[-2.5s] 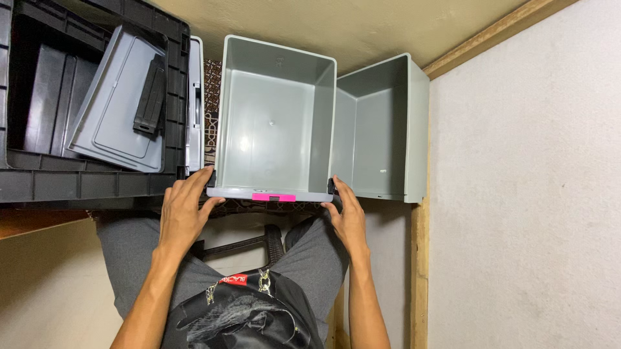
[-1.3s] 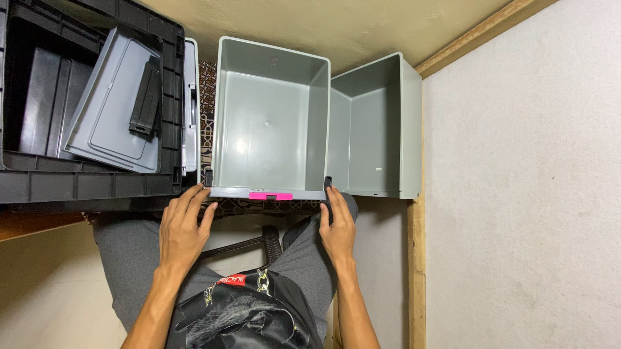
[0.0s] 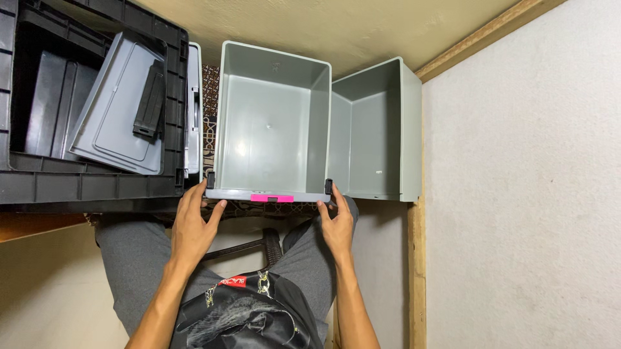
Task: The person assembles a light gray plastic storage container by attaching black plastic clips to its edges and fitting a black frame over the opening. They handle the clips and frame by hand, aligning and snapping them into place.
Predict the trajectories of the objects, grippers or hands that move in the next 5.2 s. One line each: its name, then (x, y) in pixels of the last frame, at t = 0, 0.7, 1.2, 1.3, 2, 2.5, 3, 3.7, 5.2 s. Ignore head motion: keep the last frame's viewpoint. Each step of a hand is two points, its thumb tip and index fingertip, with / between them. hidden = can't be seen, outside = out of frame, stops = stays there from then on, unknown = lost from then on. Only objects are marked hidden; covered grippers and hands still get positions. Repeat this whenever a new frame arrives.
black ribbed plastic clip: (148, 101) (148, 101) (148, 101) (148, 101) (148, 101) (148, 101) (134, 107) (245, 148) (256, 179)
left hand: (223, 203)/(203, 181) (215, 209)/(207, 192) (185, 198)/(174, 184) (176, 189)/(165, 175) (145, 140)/(125, 126) (143, 133)/(131, 130) (134, 138)/(127, 137) (228, 191)/(222, 178) (257, 209)/(252, 180)
right hand: (320, 202)/(332, 183) (319, 206)/(327, 189) (274, 202)/(280, 181) (258, 197)/(263, 175) (177, 155)/(172, 135) (165, 156)/(159, 134) (162, 159)/(156, 137) (245, 182)/(246, 165) (244, 234)/(258, 206)

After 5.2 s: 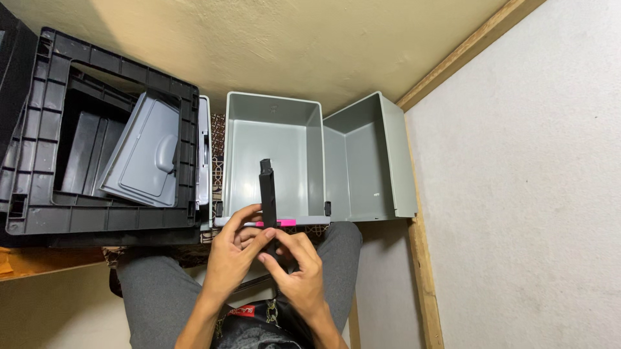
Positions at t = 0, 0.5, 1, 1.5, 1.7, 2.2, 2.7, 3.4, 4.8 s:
black ribbed plastic clip: (268, 206) (264, 208) (264, 209) (271, 212) (284, 214) (364, 162) (347, 135) (332, 125) (325, 120)
left hand: (270, 233)/(264, 207) (254, 225)/(260, 207) (255, 224)/(259, 209) (264, 220)/(266, 213) (277, 222)/(280, 220) (295, 194)/(297, 200) (305, 152)/(301, 156) (304, 141)/(303, 138) (321, 131)/(321, 118)
right hand: (261, 257)/(271, 230) (282, 246)/(280, 222) (281, 245)/(277, 227) (277, 250)/(295, 219) (294, 243)/(310, 214) (369, 177)/(384, 159) (349, 144)/(359, 130) (331, 132)/(335, 119) (325, 130)/(324, 120)

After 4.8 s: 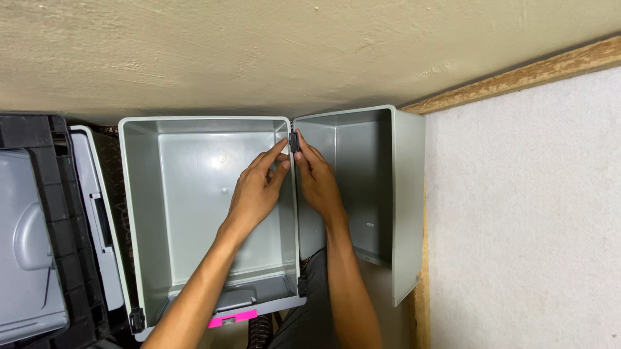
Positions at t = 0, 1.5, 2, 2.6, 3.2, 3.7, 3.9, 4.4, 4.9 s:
black ribbed plastic clip: (294, 142) (298, 144) (301, 130) stops
left hand: (288, 164)/(288, 138) (295, 174)/(293, 139) (291, 182)/(288, 151) (247, 252)/(245, 220) (172, 338)/(174, 301) outside/(112, 325) outside/(84, 333) (53, 325)/(57, 300) (70, 262)/(74, 245)
right hand: (297, 153)/(297, 131) (302, 169)/(304, 139) (303, 176)/(307, 148) (286, 251)/(296, 214) (211, 342)/(215, 297) outside/(136, 331) outside/(105, 337) (92, 346)/(81, 314) (109, 277)/(68, 263)

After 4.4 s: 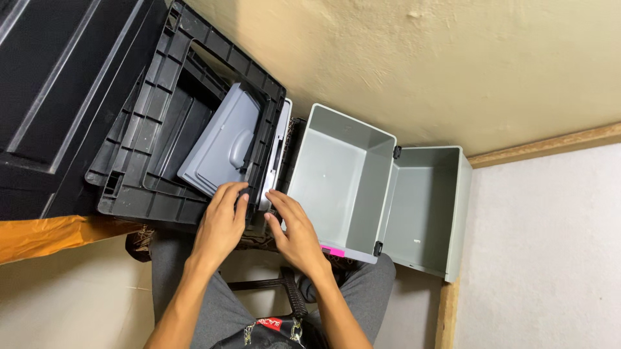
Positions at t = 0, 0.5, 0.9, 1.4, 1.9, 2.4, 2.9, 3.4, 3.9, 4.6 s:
black ribbed plastic clip: (254, 142) (254, 142) (254, 142) (250, 144) (247, 145) (238, 144) (272, 165) (305, 220) (317, 247) (323, 252)
left hand: (244, 196)/(243, 184) (241, 169)/(240, 163) (238, 171)/(238, 164) (236, 176)/(241, 156) (234, 167)/(232, 155) (227, 165)/(223, 155) (247, 209)/(245, 201) (290, 248)/(289, 223) (305, 270)/(306, 245) (312, 277)/(314, 247)
right hand: (267, 217)/(268, 194) (266, 188)/(251, 167) (266, 188)/(247, 166) (265, 188)/(246, 169) (261, 186)/(246, 170) (252, 183)/(247, 170) (269, 190)/(268, 176) (307, 255)/(308, 230) (318, 283)/(320, 256) (317, 292)/(327, 267)

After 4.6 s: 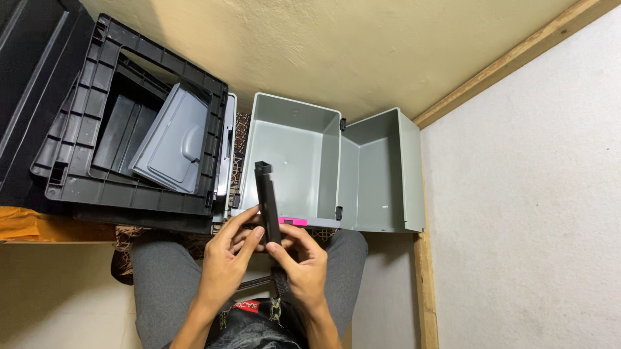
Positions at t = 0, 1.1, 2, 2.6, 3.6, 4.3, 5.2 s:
black ribbed plastic clip: (269, 210) (264, 214) (261, 200) (213, 123) (232, 113) (235, 112) (240, 116)
left hand: (260, 234)/(259, 208) (256, 227)/(257, 210) (245, 186)/(243, 166) (209, 126)/(192, 97) (233, 115)/(227, 98) (235, 114)/(230, 97) (237, 119)/(234, 101)
right hand: (269, 246)/(275, 224) (278, 246)/(278, 227) (280, 221)/(276, 208) (263, 156)/(259, 151) (258, 132)/(255, 132) stops

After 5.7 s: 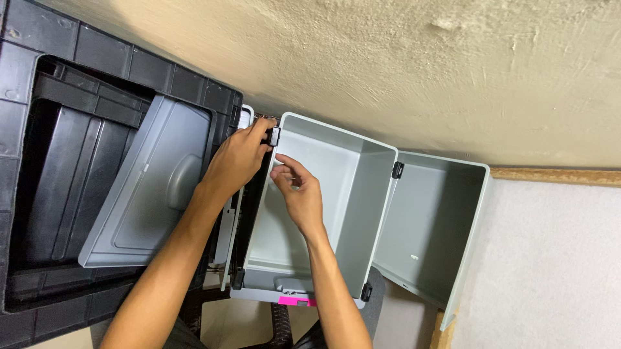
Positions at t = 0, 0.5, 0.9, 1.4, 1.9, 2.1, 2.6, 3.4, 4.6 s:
left hand: (268, 146)/(271, 125) (277, 145)/(275, 125) (277, 143)/(272, 119) (267, 146)/(272, 119) (267, 150)/(270, 124) (267, 152)/(269, 125) (274, 156)/(270, 128) (284, 160)/(272, 128) (249, 274)/(233, 240)
right hand: (272, 175)/(274, 157) (273, 174)/(276, 156) (271, 175)/(275, 157) (271, 173)/(274, 156) (274, 173)/(275, 153) (276, 172)/(276, 154) (290, 177)/(289, 155) (380, 186)/(401, 169) (361, 276)/(379, 258)

